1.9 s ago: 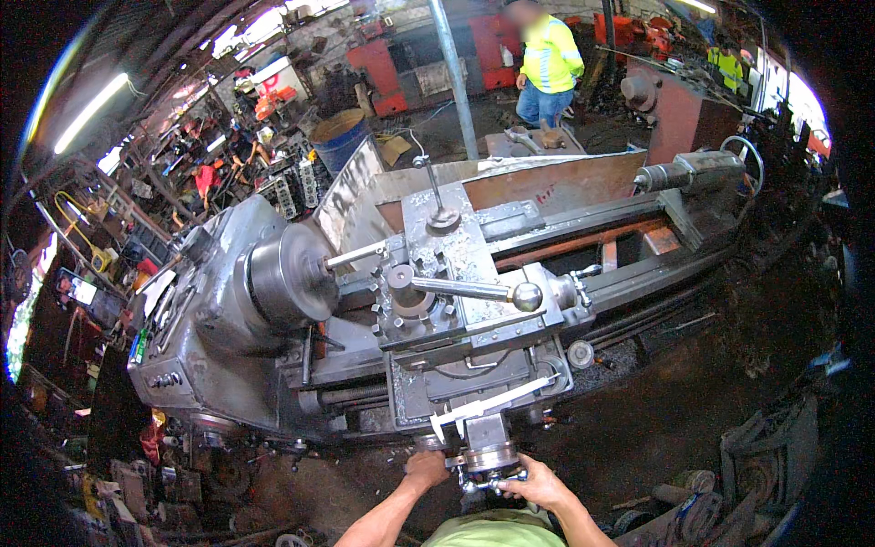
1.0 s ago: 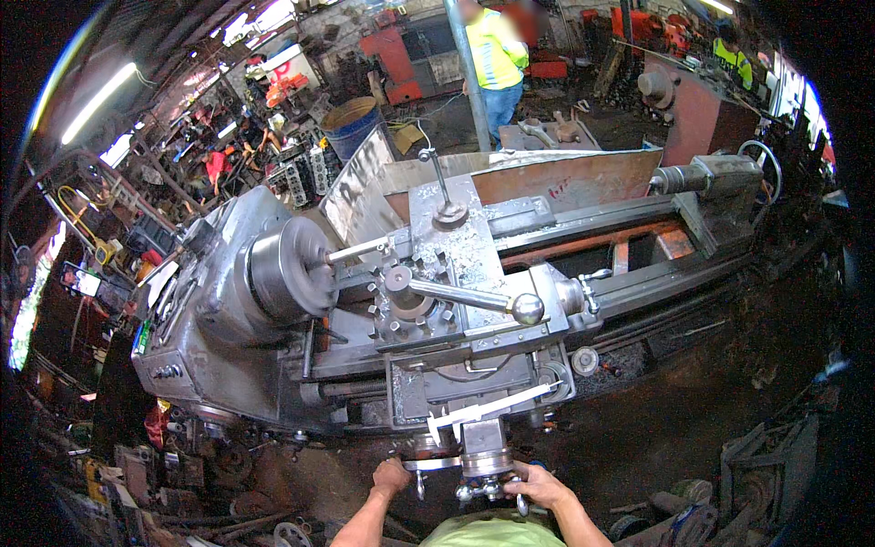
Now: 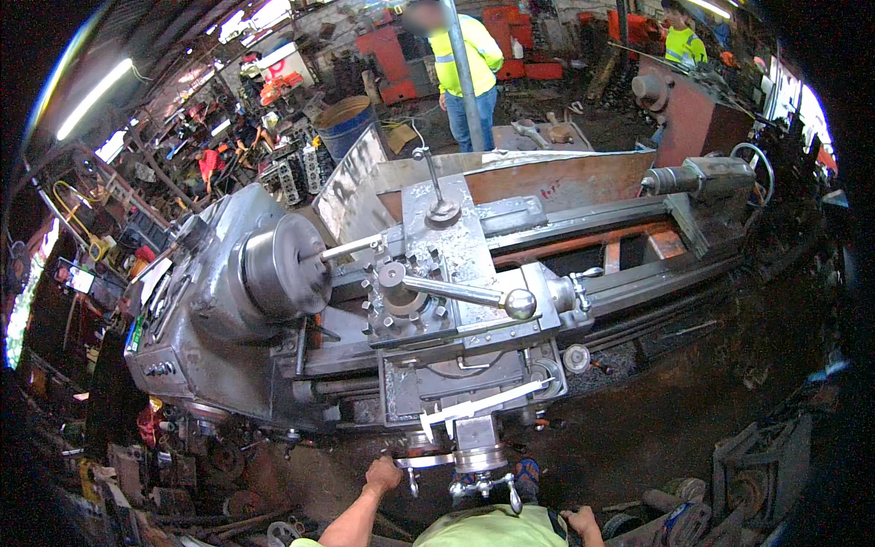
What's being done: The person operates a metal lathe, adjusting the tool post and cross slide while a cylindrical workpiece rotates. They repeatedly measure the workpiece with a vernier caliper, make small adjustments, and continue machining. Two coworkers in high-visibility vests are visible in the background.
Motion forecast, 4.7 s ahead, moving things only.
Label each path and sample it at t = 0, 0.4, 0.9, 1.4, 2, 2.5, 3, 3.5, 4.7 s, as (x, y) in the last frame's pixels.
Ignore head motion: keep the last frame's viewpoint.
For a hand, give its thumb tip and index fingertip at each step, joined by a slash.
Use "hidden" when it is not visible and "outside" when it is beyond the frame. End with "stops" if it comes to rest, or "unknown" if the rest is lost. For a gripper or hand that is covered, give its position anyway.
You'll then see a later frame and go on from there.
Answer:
left hand: (399, 468)/(388, 463) (400, 468)/(388, 461) (398, 468)/(388, 461) (398, 466)/(389, 462) (396, 467)/(388, 462) (399, 464)/(391, 457) (397, 465)/(391, 460) (413, 468)/(412, 459) (422, 470)/(417, 456)
right hand: (562, 514)/(575, 514) (568, 501)/(577, 498) (565, 509)/(573, 508) (565, 505)/(578, 502) (567, 506)/(578, 503) (567, 506)/(578, 503) (567, 507)/(578, 501) (567, 504)/(580, 503) (566, 451)/(570, 443)

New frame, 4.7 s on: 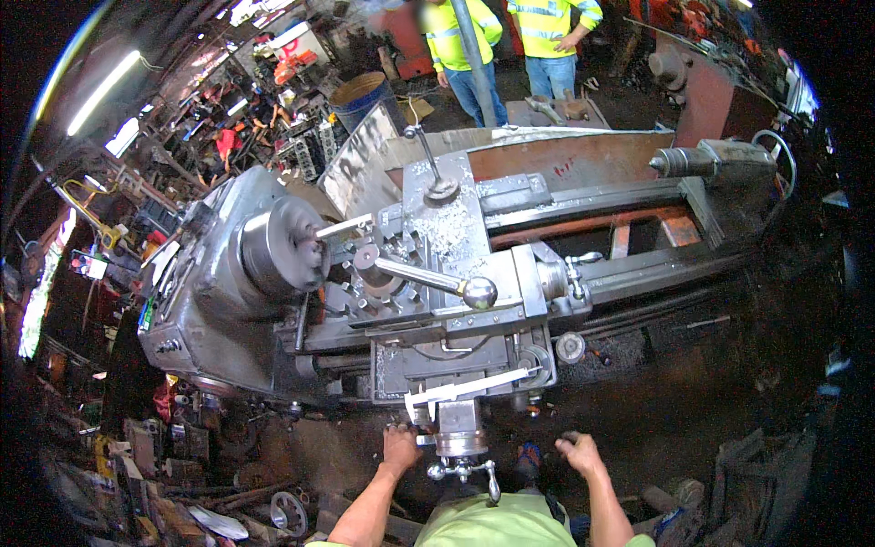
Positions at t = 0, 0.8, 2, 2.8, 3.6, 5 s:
steel vernier caliper: (468, 387) (468, 387) (468, 445) (553, 432) (370, 156) (363, 205)
left hand: (417, 448)/(412, 433) (427, 442)/(427, 429) (433, 439)/(440, 426) (528, 426)/(532, 426) (331, 386)/(336, 366) (358, 220)/(350, 224)
right hand: (559, 441)/(566, 433) (575, 360)/(578, 346) (501, 460)/(499, 442) (561, 422)/(556, 422) (382, 183)/(369, 145) (375, 206)/(355, 190)

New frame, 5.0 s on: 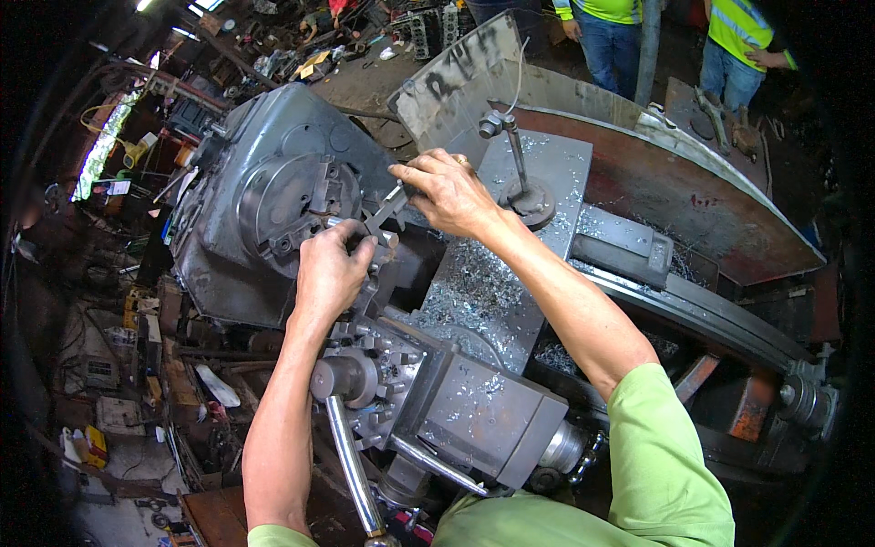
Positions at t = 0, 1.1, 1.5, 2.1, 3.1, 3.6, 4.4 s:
steel vernier caliper: (396, 200) (398, 197) (456, 192) (669, 385) (669, 389) (704, 338) (703, 362)
left hand: (371, 240)/(364, 235) (370, 238)/(361, 230) (332, 287)/(341, 277) (321, 265)/(340, 259) (318, 260)/(337, 254) (322, 273)/(337, 264) (314, 419)/(316, 411)
right hand: (419, 198)/(396, 169) (408, 198)/(393, 167) (465, 230)/(473, 200) (645, 383)/(668, 357) (648, 390)/(669, 363) (691, 344)/(701, 339) (576, 462)/(594, 455)

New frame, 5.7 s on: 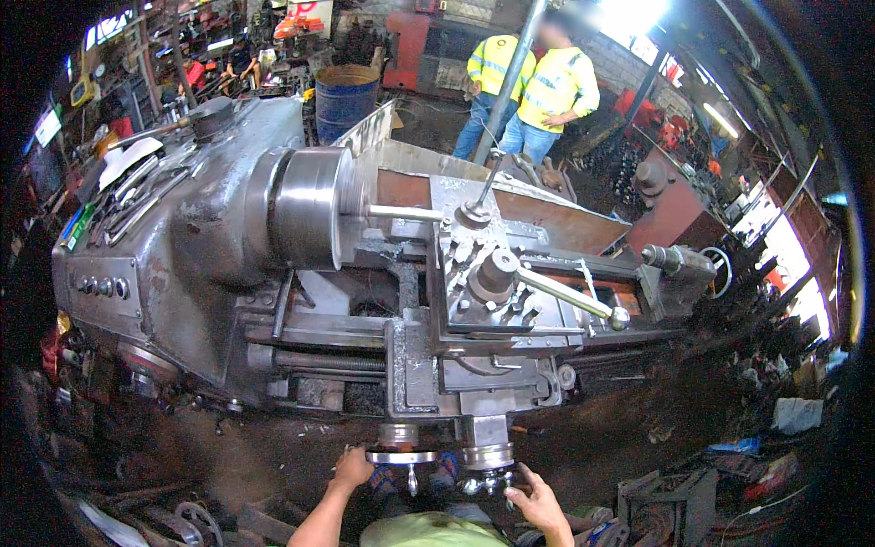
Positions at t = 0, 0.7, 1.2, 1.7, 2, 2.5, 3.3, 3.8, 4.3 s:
right hand: (505, 490)/(524, 467) (490, 475)/(507, 453) (494, 475)/(499, 463) (498, 476)/(493, 467) stops

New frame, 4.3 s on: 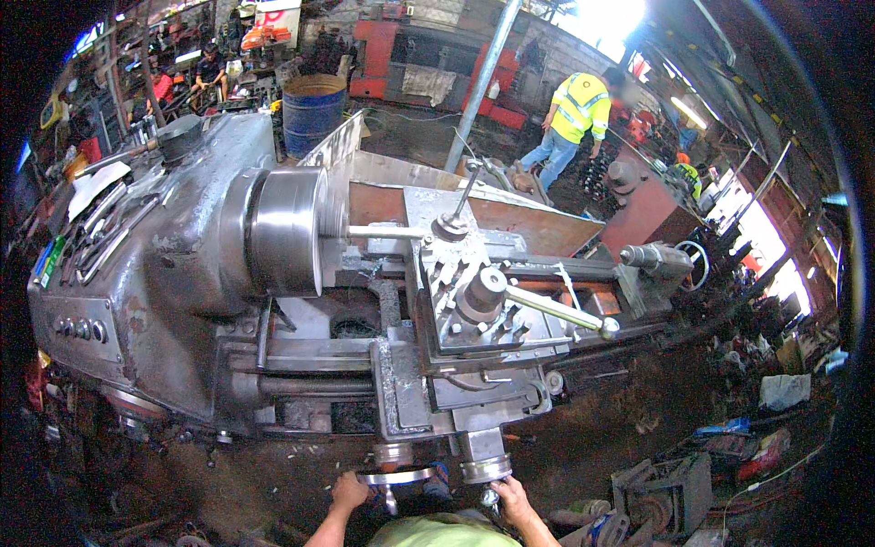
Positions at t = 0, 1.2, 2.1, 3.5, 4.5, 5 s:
steel vernier caliper: (570, 287) (570, 287) (570, 287) (581, 295) (656, 365) (514, 480)
left hand: (363, 482)/(354, 473) (360, 481)/(354, 473) (387, 480)/(385, 469) (395, 540)/(370, 537) (95, 249)/(85, 236) (95, 203)/(92, 187)
right hand: (492, 485)/(487, 473) (491, 485)/(485, 472) (491, 477)/(484, 472) (577, 322)/(581, 319) (637, 367)/(640, 353) (503, 491)/(518, 465)

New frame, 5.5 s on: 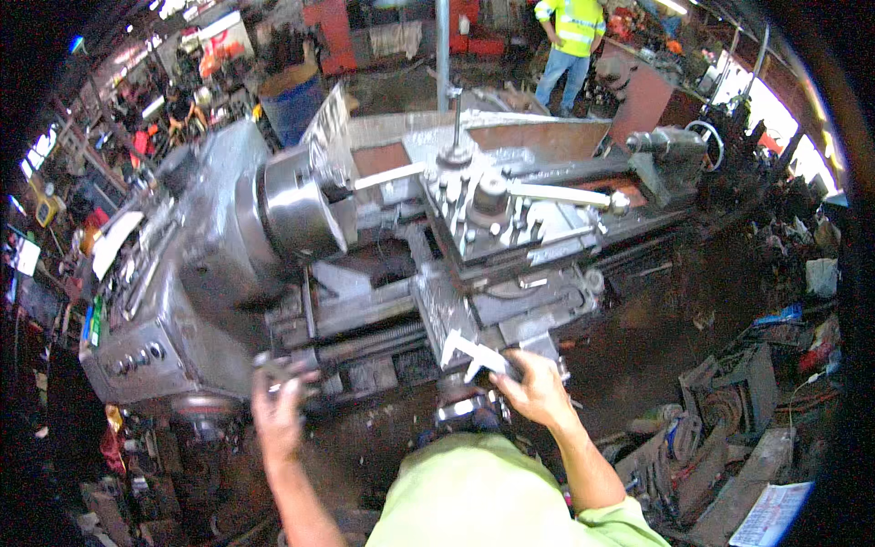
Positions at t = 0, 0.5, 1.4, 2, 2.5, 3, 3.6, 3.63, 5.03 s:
steel vernier caliper: (492, 361) (439, 373) (455, 390) (455, 389) (455, 391) (456, 398) (459, 404) (459, 401) (458, 396)
short metal bolt: (280, 372) (408, 397) (418, 400) (420, 402) (413, 403) (414, 411) stops
left hand: (291, 381)/(277, 355) (416, 407)/(412, 383) (426, 416)/(423, 394) (427, 418)/(423, 395) (420, 419)/(417, 403) stops
right hand: (496, 379)/(506, 358) (471, 389)/(471, 367) (466, 400)/(466, 382) (470, 397)/(468, 381) (460, 405)/(458, 383) stops

